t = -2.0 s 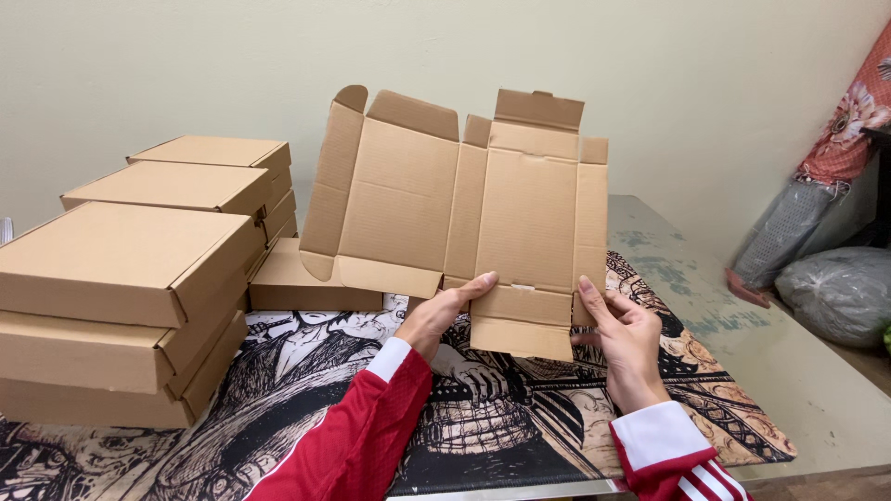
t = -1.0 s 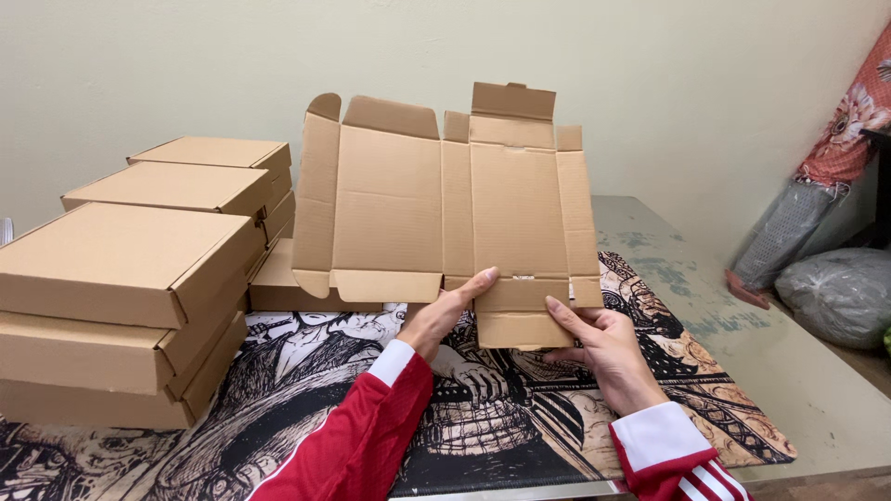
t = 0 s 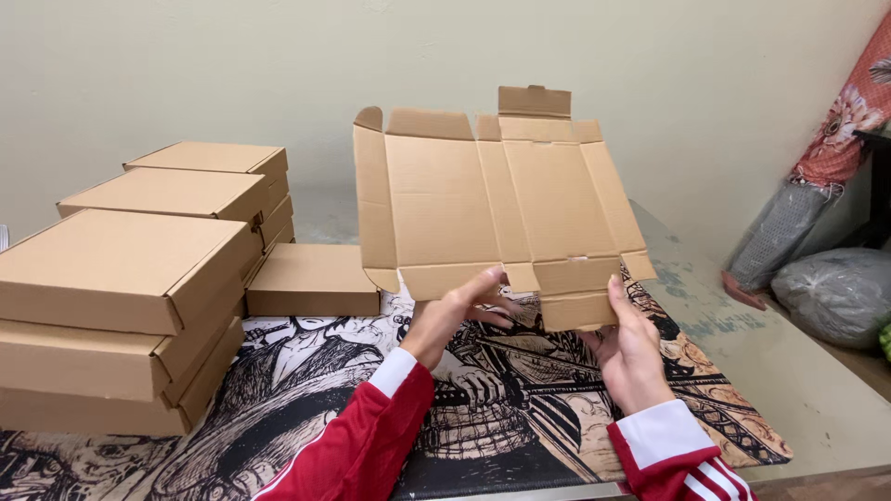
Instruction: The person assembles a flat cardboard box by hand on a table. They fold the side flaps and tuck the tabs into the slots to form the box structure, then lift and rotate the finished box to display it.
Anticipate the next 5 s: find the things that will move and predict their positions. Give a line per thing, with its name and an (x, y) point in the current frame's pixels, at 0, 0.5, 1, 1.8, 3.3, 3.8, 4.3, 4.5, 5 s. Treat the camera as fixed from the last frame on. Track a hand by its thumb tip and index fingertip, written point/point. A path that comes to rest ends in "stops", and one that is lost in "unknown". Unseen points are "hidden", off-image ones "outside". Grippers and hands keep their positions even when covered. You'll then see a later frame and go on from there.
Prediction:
flat die-cut cardboard box blank: (501, 202) (501, 196) (533, 193) (567, 211) (578, 214) (606, 207) (578, 206) (578, 202) (542, 188)
left hand: (493, 275)/(508, 276) (488, 271)/(501, 277) (480, 276)/(472, 264) (506, 309)/(500, 284) (528, 327)/(521, 315) (524, 326)/(519, 315) (519, 316)/(506, 287) (516, 321)/(503, 287) (462, 251)/(442, 249)
right hand: (611, 275)/(597, 286) (570, 289)/(579, 286) (590, 281)/(601, 296) (612, 278)/(606, 286) (567, 281)/(575, 292) (571, 284)/(574, 296) (583, 279)/(585, 289) (567, 286)/(580, 304) (525, 313)/(526, 319)

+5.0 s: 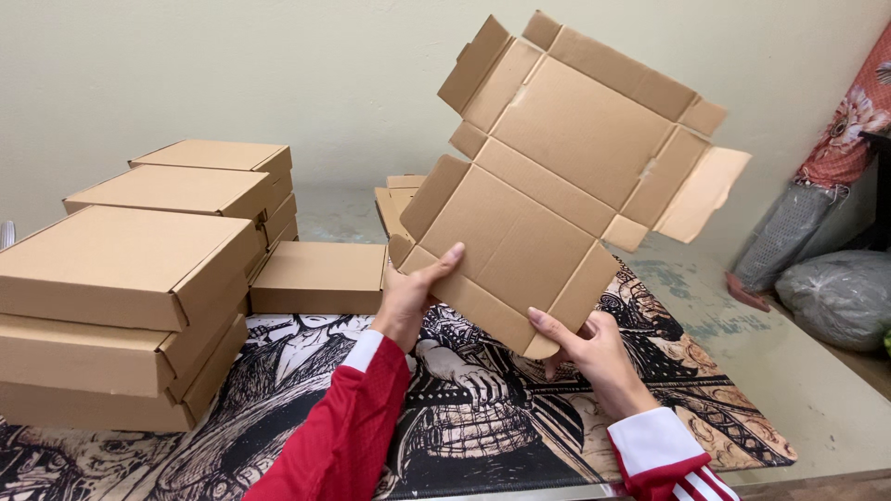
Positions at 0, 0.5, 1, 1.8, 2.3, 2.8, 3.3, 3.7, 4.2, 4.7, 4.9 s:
flat die-cut cardboard box blank: (547, 188) (536, 194) (539, 175) (517, 201) (508, 233) (488, 212) (475, 200) (471, 216) (549, 216) (555, 227) (553, 232)
left hand: (466, 251)/(447, 249) (487, 290)/(481, 281) (478, 264)/(474, 264) (482, 269)/(474, 269) (498, 295)/(490, 290) (517, 305)/(520, 307) (508, 297)/(513, 296) (502, 301)/(509, 302) (430, 253)/(452, 252) (423, 234)/(439, 245) (454, 261)/(449, 254)
right hand: (529, 313)/(531, 319) (609, 275)/(595, 291) (602, 275)/(596, 294) (562, 294)/(572, 291) (594, 278)/(598, 297) (585, 283)/(584, 307) (589, 281)/(577, 305) (581, 288)/(574, 301) (633, 288)/(633, 296) (654, 287)/(643, 300) (652, 288)/(641, 303)

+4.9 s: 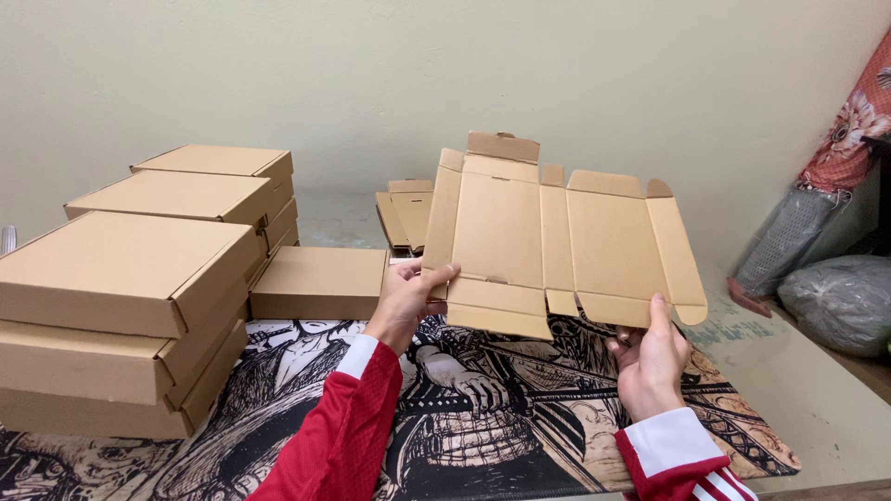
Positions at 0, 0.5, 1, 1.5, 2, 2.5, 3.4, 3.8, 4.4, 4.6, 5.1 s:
flat die-cut cardboard box blank: (554, 237) (564, 249) (561, 250) (569, 239) (521, 210) (513, 187) (525, 177) (505, 172) (525, 171) (536, 174) (547, 190)
left hand: (456, 265)/(450, 258) (493, 302)/(485, 290) (505, 319)/(488, 294) (507, 316)/(479, 286) (525, 325)/(523, 320) (524, 307)/(518, 303) (496, 290)/(494, 303) (492, 289)/(501, 301) (506, 311)/(521, 313) (513, 314)/(526, 315) (451, 255)/(487, 248)
right hand: (654, 292)/(643, 308) (608, 288)/(619, 311) (577, 306)/(574, 299) (558, 313)/(561, 308) (578, 300)/(573, 295) (546, 317)/(547, 310) (612, 285)/(610, 281) (627, 278)/(594, 261) (599, 292)/(590, 288) (611, 287)/(598, 280) (615, 292)/(607, 283)

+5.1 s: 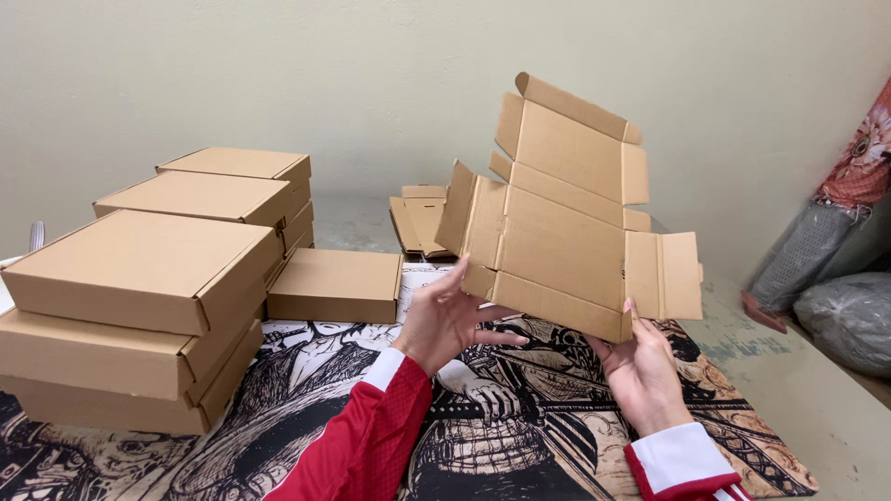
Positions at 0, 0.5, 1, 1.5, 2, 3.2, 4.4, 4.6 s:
flat die-cut cardboard box blank: (564, 199) (531, 212) (527, 205) (543, 211) (544, 209) (553, 225) (529, 227) (529, 234)
left hand: (467, 261)/(503, 255) (497, 312)/(508, 312) (495, 289)/(508, 297) (499, 297)/(515, 301) (498, 297)/(509, 300) (498, 280)/(473, 233) (464, 281)/(459, 237) (470, 272)/(465, 251)
right hand: (630, 303)/(621, 294) (615, 303)/(609, 302) (579, 302)/(599, 273) (606, 309)/(631, 280) (600, 304)/(611, 275) (632, 305)/(646, 286) (596, 318)/(611, 275) (577, 319)/(599, 268)

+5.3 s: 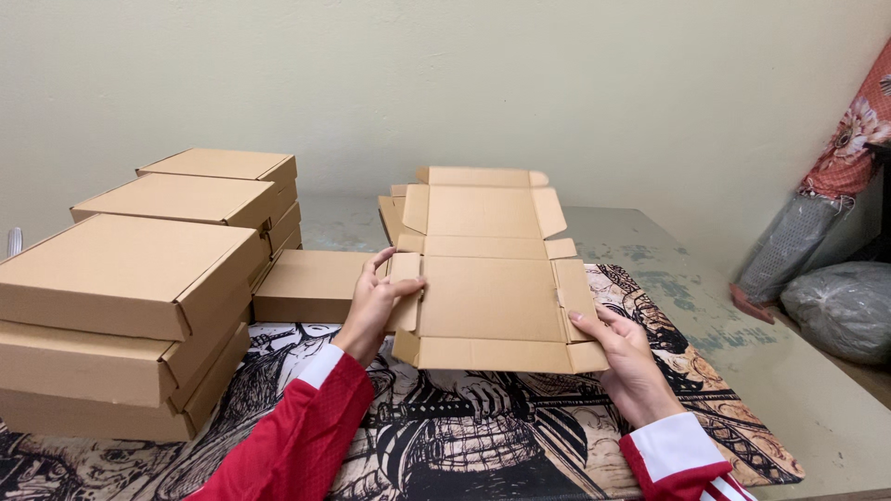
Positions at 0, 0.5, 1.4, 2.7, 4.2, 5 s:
flat die-cut cardboard box blank: (486, 256) (502, 269) (502, 273) (498, 299) (507, 322) (494, 370)
left hand: (423, 285)/(397, 250) (440, 291)/(435, 278) (437, 293)/(419, 254) (436, 285)/(436, 281) (407, 251)/(433, 276) (433, 285)/(437, 295)
right hand: (573, 317)/(569, 301) (592, 303)/(599, 276) (588, 311)/(584, 264) (610, 288)/(591, 274) (591, 310)/(593, 307) (598, 305)/(599, 291)

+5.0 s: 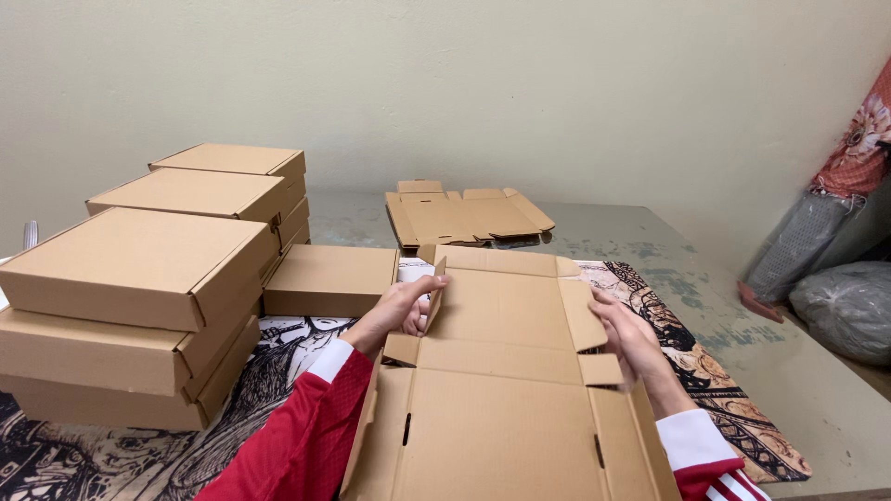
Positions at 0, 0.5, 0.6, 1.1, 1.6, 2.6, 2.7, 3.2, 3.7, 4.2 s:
flat die-cut cardboard box blank: (498, 366) (503, 376) (504, 376) (507, 380) (505, 382) (523, 355) (524, 330) (503, 318) (500, 327) (503, 328)
left hand: (438, 281)/(442, 291) (434, 276)/(446, 299) (434, 277)/(442, 295) (444, 293)/(444, 274) (439, 296)/(450, 260) (429, 291)/(424, 265) (422, 285)/(412, 261) (419, 279)/(403, 260) (458, 299)/(458, 306) (469, 313)/(465, 318)
right hand: (604, 302)/(605, 288) (587, 319)/(592, 286) (589, 319)/(592, 286) (591, 327)/(568, 282) (591, 317)/(576, 272) (624, 293)/(610, 277) (653, 285)/(636, 270) (548, 332)/(543, 288) (519, 362)/(507, 330) (520, 362)/(507, 329)

